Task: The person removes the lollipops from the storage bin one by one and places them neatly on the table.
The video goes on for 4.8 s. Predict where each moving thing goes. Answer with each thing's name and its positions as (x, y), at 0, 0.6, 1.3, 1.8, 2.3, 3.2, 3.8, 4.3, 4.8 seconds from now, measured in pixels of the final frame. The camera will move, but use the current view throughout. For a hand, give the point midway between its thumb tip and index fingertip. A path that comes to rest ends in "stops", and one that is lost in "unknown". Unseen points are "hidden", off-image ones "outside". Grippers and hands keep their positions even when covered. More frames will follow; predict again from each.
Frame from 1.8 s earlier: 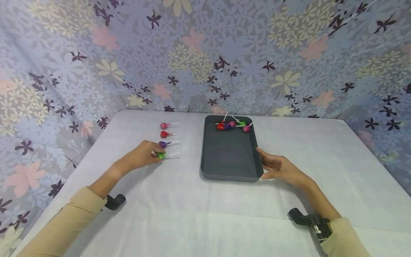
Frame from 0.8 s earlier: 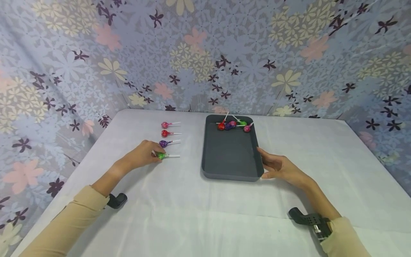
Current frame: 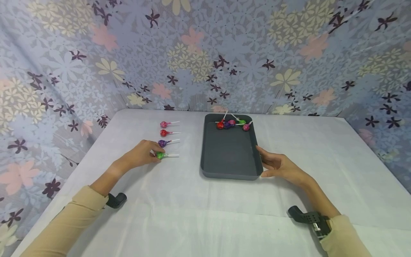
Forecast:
left hand: (169, 157) (173, 146) (209, 130) (223, 125) (227, 124) (227, 126) (229, 126) (228, 130) (226, 129)

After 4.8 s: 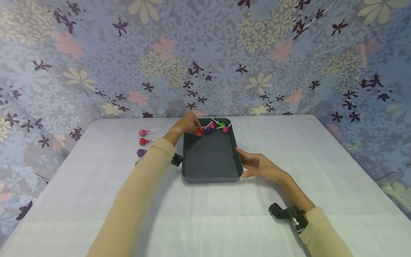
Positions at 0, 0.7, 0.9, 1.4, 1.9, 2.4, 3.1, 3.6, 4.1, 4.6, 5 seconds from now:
red lollipop: (201, 131) (189, 124) (187, 123) (172, 127) (167, 130) (167, 133) stops
left hand: (206, 132) (195, 125) (193, 124) (178, 127) (173, 131) (173, 133) (174, 134) (174, 131) (176, 125) (192, 121) (207, 124)

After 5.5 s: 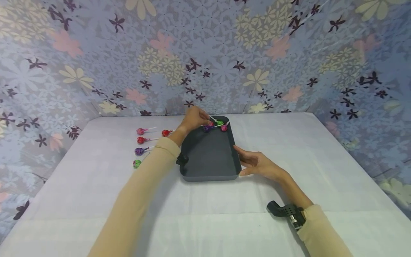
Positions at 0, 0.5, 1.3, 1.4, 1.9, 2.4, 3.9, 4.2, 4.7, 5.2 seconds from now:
purple lollipop: (207, 128) (207, 128) (206, 127) (206, 126) (206, 127) (206, 120) (175, 123) (170, 127) (165, 136) (165, 139)
left hand: (215, 121) (212, 120) (213, 127) (213, 127) (212, 126) (211, 121) (180, 123) (174, 128) (170, 136) (171, 139)

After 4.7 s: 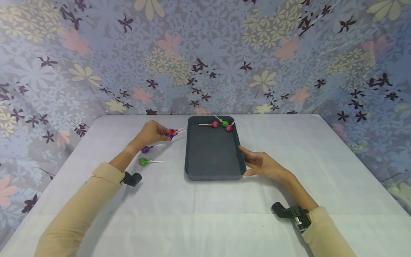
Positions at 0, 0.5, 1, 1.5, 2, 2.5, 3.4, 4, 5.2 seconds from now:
pink lollipop: (215, 124) (215, 124) (215, 124) (215, 124) (215, 124) (215, 124) (215, 124) (215, 124) (207, 140)
left hand: (176, 136) (177, 139) (176, 140) (177, 139) (176, 137) (187, 128) (215, 127) (216, 123) (218, 135)

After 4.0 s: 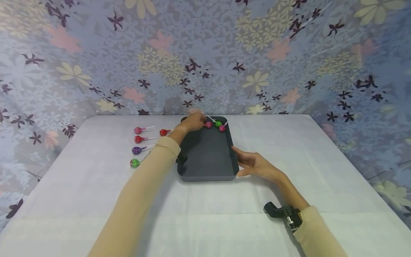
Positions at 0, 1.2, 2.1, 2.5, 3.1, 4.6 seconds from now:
pink lollipop: (208, 124) (200, 140) (201, 141) (200, 142) (201, 138) (164, 146)
left hand: (209, 123) (211, 135) (206, 142) (207, 142) (207, 139) (170, 148)

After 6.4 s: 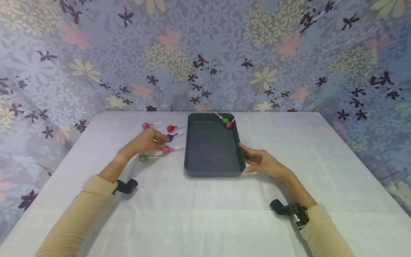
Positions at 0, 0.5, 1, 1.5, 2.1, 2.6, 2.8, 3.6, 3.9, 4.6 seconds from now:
left hand: (174, 145) (186, 134) (203, 125) (220, 122) (228, 123) (232, 124) (233, 124) (235, 129) (234, 130) (233, 127)

